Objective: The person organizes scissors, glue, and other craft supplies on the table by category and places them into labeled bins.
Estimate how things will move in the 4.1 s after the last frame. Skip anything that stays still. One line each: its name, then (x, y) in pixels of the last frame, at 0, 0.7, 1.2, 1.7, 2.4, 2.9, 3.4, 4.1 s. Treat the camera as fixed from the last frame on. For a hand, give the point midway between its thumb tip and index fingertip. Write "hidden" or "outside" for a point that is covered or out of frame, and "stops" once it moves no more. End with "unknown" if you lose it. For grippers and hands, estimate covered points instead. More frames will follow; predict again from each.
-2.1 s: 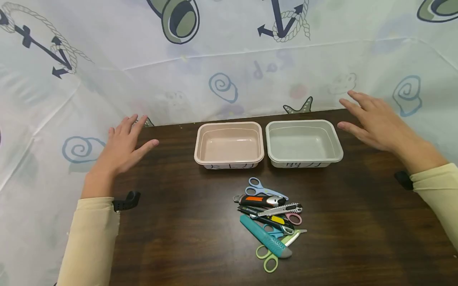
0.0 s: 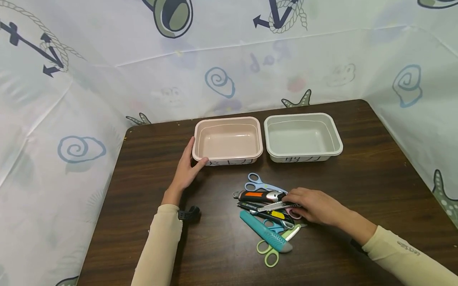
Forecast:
slim silver utility knife: (278, 206) (274, 192) (249, 153) (246, 150) (240, 154) (236, 152) stops
right hand: (280, 206) (279, 189) (254, 153) (246, 151) (237, 154) (237, 152) (253, 179) (260, 239)

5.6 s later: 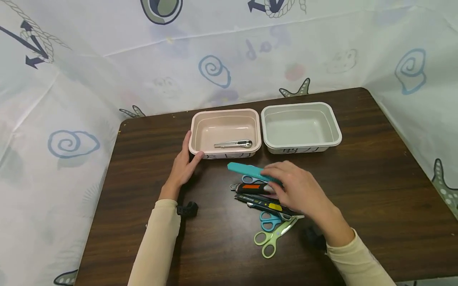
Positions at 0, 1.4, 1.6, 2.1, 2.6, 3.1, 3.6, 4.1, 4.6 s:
teal utility knife: (255, 172) (232, 141) (232, 142) (231, 143) (224, 152) stops
right hand: (259, 179) (229, 144) (229, 144) (229, 141) (229, 137) (247, 166) (252, 191) stops

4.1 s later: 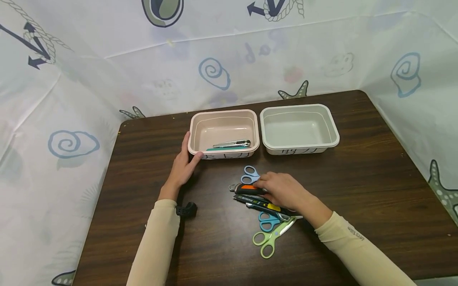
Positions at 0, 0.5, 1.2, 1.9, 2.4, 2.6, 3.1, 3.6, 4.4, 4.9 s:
black and orange utility knife: (253, 189) (253, 189) (251, 188) (240, 146) (228, 142) (228, 142) (226, 146) stops
right hand: (252, 192) (253, 192) (251, 188) (238, 148) (225, 141) (225, 140) (225, 139) (220, 138) (246, 183) (259, 207)

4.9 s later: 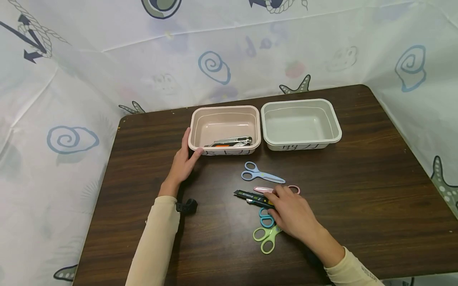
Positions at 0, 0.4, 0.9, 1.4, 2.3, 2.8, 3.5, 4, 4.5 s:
pair of black utility knives with yellow and green accents: (260, 200) (260, 200) (260, 202) (257, 197) (244, 144) (235, 139) (229, 139) (230, 134) (231, 130)
right hand: (260, 203) (260, 203) (262, 204) (260, 198) (247, 147) (237, 137) (228, 139) stops

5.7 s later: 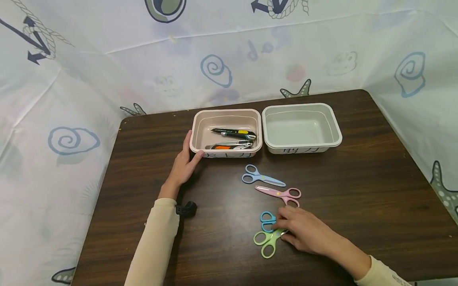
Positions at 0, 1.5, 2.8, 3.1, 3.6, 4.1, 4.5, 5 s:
light green scissors: (275, 236) (276, 240) (300, 136) (297, 143) stops
right hand: (270, 233) (272, 235) (300, 134) (296, 139) (295, 139) (297, 135) (289, 166) (276, 220)

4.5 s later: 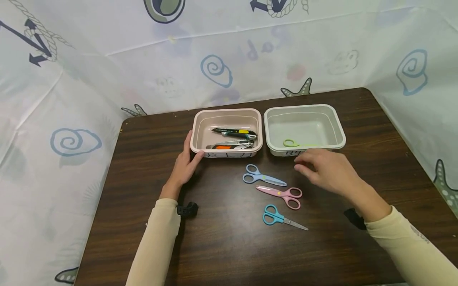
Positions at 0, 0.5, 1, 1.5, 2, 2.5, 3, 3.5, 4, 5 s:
teal-handled scissors: (281, 218) (279, 218) (280, 222) (281, 226) (282, 223) (303, 155) (298, 136) (297, 142) stops
right hand: (289, 165) (277, 220) (279, 224) (281, 224) (281, 220) (302, 157) (296, 134) (294, 140) (292, 135) (271, 177)

